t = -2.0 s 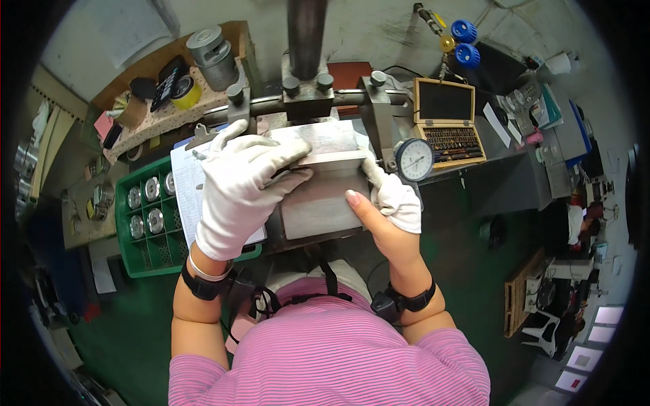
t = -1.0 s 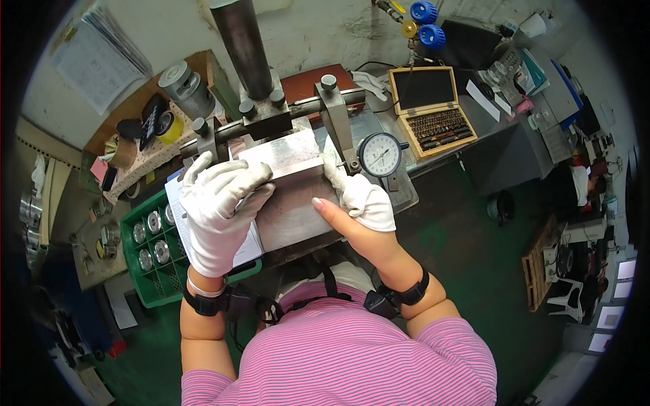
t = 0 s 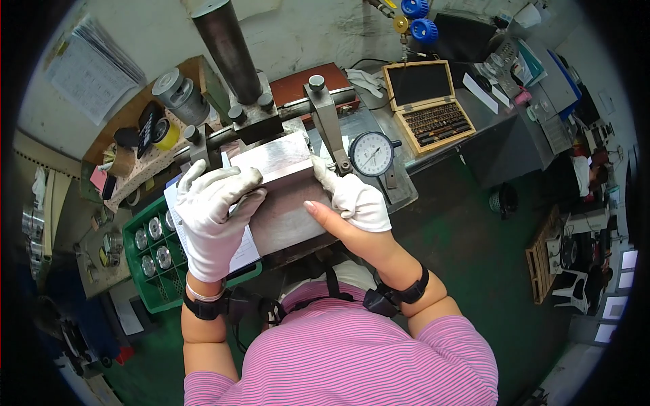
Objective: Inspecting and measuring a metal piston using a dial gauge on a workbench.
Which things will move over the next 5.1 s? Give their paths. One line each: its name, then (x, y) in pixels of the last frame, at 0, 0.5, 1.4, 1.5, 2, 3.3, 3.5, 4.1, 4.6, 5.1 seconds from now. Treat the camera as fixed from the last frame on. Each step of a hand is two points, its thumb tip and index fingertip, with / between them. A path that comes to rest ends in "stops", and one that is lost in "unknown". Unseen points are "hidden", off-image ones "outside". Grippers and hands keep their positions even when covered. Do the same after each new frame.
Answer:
left hand: (256, 194)/(253, 176) (238, 196)/(222, 166) (224, 194)/(217, 166) (226, 194)/(217, 165) (232, 193)/(221, 168) (256, 197)/(254, 183) (256, 197)/(254, 184) (252, 197)/(249, 182) (228, 196)/(228, 166) (223, 194)/(225, 163)
right hand: (313, 208)/(316, 162) (357, 186)/(385, 126) (371, 184)/(362, 130) (371, 184)/(361, 130) (372, 186)/(363, 131) (309, 213)/(312, 168) (309, 213)/(312, 168) (308, 209)/(309, 170) (358, 186)/(382, 142) (356, 189)/(366, 128)

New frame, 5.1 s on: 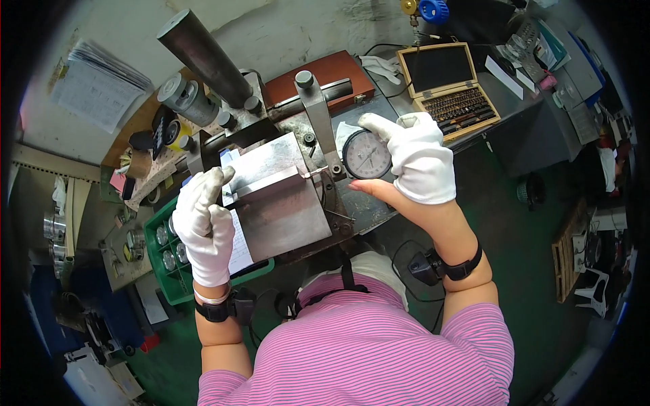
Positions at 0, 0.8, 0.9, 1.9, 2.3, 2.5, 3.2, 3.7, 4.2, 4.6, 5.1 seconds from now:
steel gauge block: (268, 186) (268, 186) (268, 186) (271, 200) (350, 130) (430, 92) (374, 118) (369, 122) hidden hidden hidden
left hand: (219, 201)/(220, 169) (219, 200)/(217, 168) (217, 201)/(216, 166) (159, 251)/(176, 216) (166, 254)/(181, 222) (162, 252)/(174, 218) (159, 264)/(167, 235) (160, 271)/(167, 244) (200, 259)/(202, 248) (209, 270)/(210, 267) (197, 286)/(200, 293)
right hand: (360, 191)/(367, 124) (358, 188)/(369, 120) (352, 191)/(364, 121) (285, 203)/(289, 193) (371, 140)/(373, 123) (430, 105)/(439, 95) (383, 122)/(385, 116) (378, 120)/(379, 119) (426, 123)/(434, 119) (391, 258)/(403, 252) (261, 284)/(278, 280)

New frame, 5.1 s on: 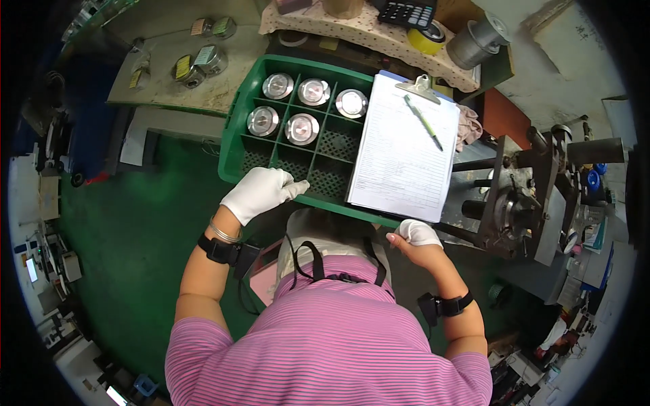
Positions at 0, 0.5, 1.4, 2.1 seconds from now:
left hand: (305, 188)/(289, 196) (243, 266)/(242, 273) (277, 307)/(274, 308) (237, 297)/(227, 312)
right hand: (387, 237)/(400, 243) (379, 242)/(386, 246) (365, 232)/(370, 229) (358, 234)/(366, 232)

